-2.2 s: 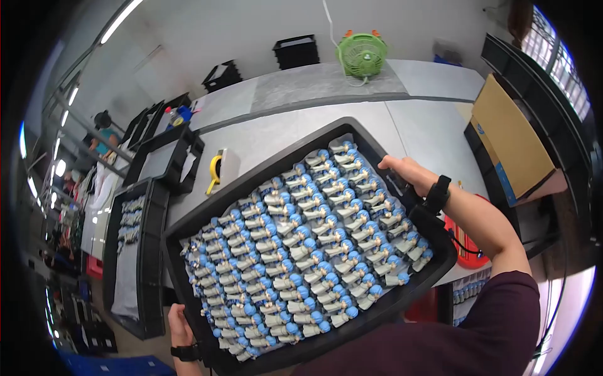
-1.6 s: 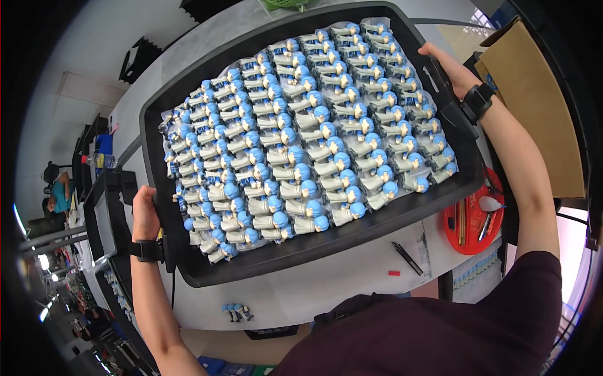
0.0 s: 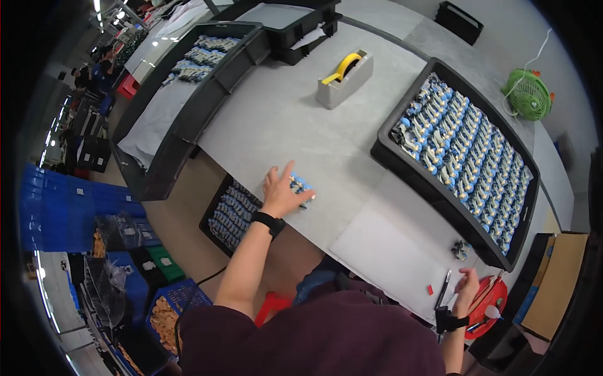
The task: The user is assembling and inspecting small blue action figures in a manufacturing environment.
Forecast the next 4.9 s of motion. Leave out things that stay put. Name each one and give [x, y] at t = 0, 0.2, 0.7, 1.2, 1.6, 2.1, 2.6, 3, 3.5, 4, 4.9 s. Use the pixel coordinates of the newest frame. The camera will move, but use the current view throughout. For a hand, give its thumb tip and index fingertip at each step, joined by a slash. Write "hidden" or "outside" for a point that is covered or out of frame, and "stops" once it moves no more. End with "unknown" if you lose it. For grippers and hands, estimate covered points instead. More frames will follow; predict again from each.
bunch of blue-haired figures: [301, 191] [304, 182] [309, 182] [173, 55] [171, 80] [170, 81] hidden hidden hidden hidden hidden
red plastic stool: [273, 307] [273, 307] [273, 307] [273, 307] [273, 307] [273, 307] [273, 307] [273, 307] [273, 307] [317, 360] [268, 341]
left hand: [309, 190]/[291, 162] [315, 201]/[303, 169] [305, 202]/[306, 177] [171, 79]/[177, 54] [174, 94]/[175, 79] [182, 91]/[181, 74] [157, 48]/[158, 57] [372, 247]/[355, 241] [454, 230]/[460, 223] [456, 275]/[466, 272] [442, 225]/[451, 224]
right hand: [474, 269]/[461, 274] [441, 265]/[429, 270] [424, 240]/[412, 241] [354, 170]/[344, 183] [353, 181]/[343, 190] [334, 173]/[329, 184] [350, 211]/[345, 216] [392, 312]/[391, 312] [401, 328]/[402, 328] [349, 332]/[349, 333] [281, 333]/[278, 332]

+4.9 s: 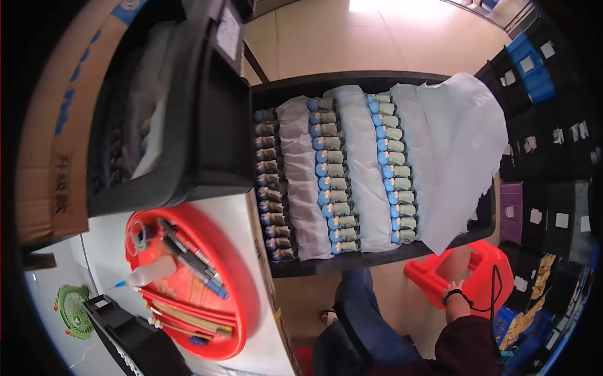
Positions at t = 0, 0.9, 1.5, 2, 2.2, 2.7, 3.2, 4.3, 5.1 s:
red plastic stool: [462, 274] [428, 286] hidden hidden hidden [355, 342] stops
right hand: [444, 297]/[446, 292] [399, 318]/[404, 314] [393, 268]/[392, 264] [402, 260]/[398, 259] [400, 243]/[396, 243] [347, 307]/[337, 301] outside outside outside

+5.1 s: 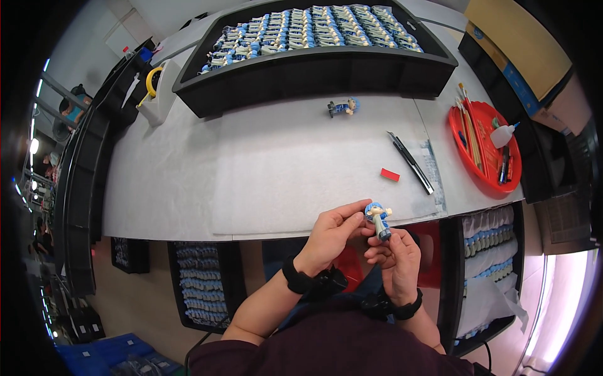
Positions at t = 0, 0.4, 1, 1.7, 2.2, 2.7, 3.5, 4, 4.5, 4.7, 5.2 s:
blue-haired figure: [379, 220] [378, 221] [377, 223] [382, 226] [385, 227] [391, 228] [389, 228] [389, 228] [387, 229] [384, 226] [249, 191]
left hand: [360, 215]/[370, 201] [362, 214]/[372, 202] [362, 214]/[370, 202] [363, 216]/[372, 202] [365, 216]/[374, 202] [369, 223]/[375, 204] [365, 220]/[373, 206] [364, 218]/[373, 207] [366, 215]/[378, 208] [366, 214]/[378, 206] [276, 197]/[269, 160]

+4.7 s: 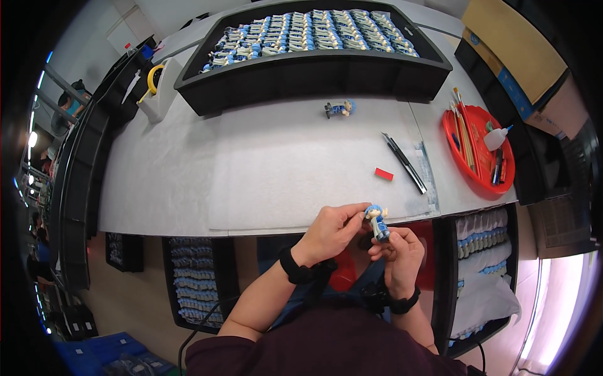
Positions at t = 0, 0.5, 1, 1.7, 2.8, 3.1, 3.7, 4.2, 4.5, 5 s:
blue-haired figure: [378, 222] [255, 183] [190, 186] [142, 189] stops
blue-haired figure: [340, 109] [340, 109] [340, 109] [344, 132] [345, 179] [346, 179] [342, 180] [335, 192] [413, 215] [494, 268]
left hand: [360, 213]/[372, 206] [273, 194]/[266, 158] [159, 176]/[150, 166] [346, 143]/[345, 114] [350, 189]/[337, 165] [352, 191]/[338, 165] [348, 194]/[336, 163] [316, 186]/[321, 166] [354, 191]/[355, 173] [340, 183]/[346, 174]
right hand: [392, 233]/[385, 229] [344, 221]/[340, 206] [350, 193]/[345, 186] [349, 198]/[350, 184] [353, 200]/[353, 181] [354, 201]/[354, 181] [349, 203]/[355, 178] [344, 205]/[341, 181] [411, 227]/[416, 204] [492, 265]/[491, 268]

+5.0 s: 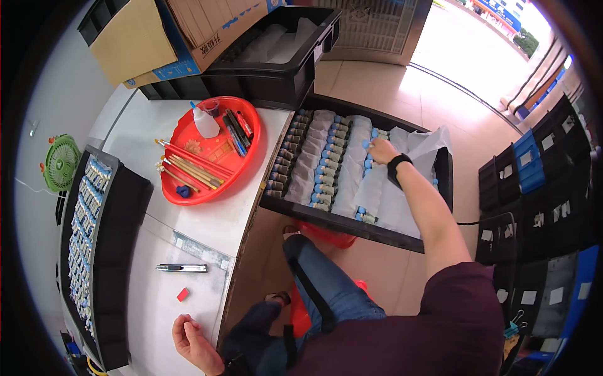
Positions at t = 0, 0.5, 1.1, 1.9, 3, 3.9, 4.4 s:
blue-haired figure: [373, 146] [433, 163] [405, 162] [411, 214] [403, 224] hidden hidden
white tissue sheet: [410, 179] [403, 182] [408, 183] [440, 182] [425, 172] hidden hidden
left hand: [185, 324]/[180, 314] [186, 325]/[184, 318] [188, 327]/[186, 320] [186, 326]/[184, 319] [185, 325]/[181, 316] [102, 339]/[94, 328] [100, 312]/[87, 290]
right hand: [368, 149]/[372, 149] [430, 167]/[431, 163] [406, 167]/[408, 161] [415, 215]/[415, 208] [404, 232]/[405, 226] [214, 297]/[205, 296] [214, 284]/[196, 273]

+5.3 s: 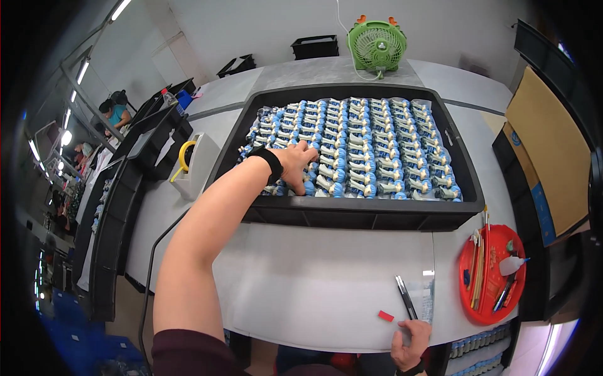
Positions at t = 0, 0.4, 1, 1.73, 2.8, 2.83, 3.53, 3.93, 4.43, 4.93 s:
bunch of blue-haired figures: hidden [327, 167] [327, 167] [332, 171] [332, 162] [331, 156] [324, 268] [315, 265] stops
small bunch of blue-haired figures: hidden hidden hidden hidden hidden hidden [341, 193] [348, 180] [351, 163] hidden
left hand: [298, 194]/[312, 159] [294, 204]/[308, 168] [303, 207]/[319, 167] [304, 206]/[318, 168] [305, 203]/[322, 166] [306, 202]/[323, 164] [302, 203]/[322, 171] [324, 204]/[335, 177] [348, 178]/[346, 177] [346, 172]/[334, 165]
right hand: [399, 334]/[407, 323] [394, 230]/[391, 207] [332, 195]/[322, 158] [330, 198]/[326, 157] [332, 183]/[329, 152] [333, 179]/[330, 148] [327, 283]/[308, 259] [343, 182]/[337, 161] [345, 166]/[343, 155] [358, 296]/[351, 283]

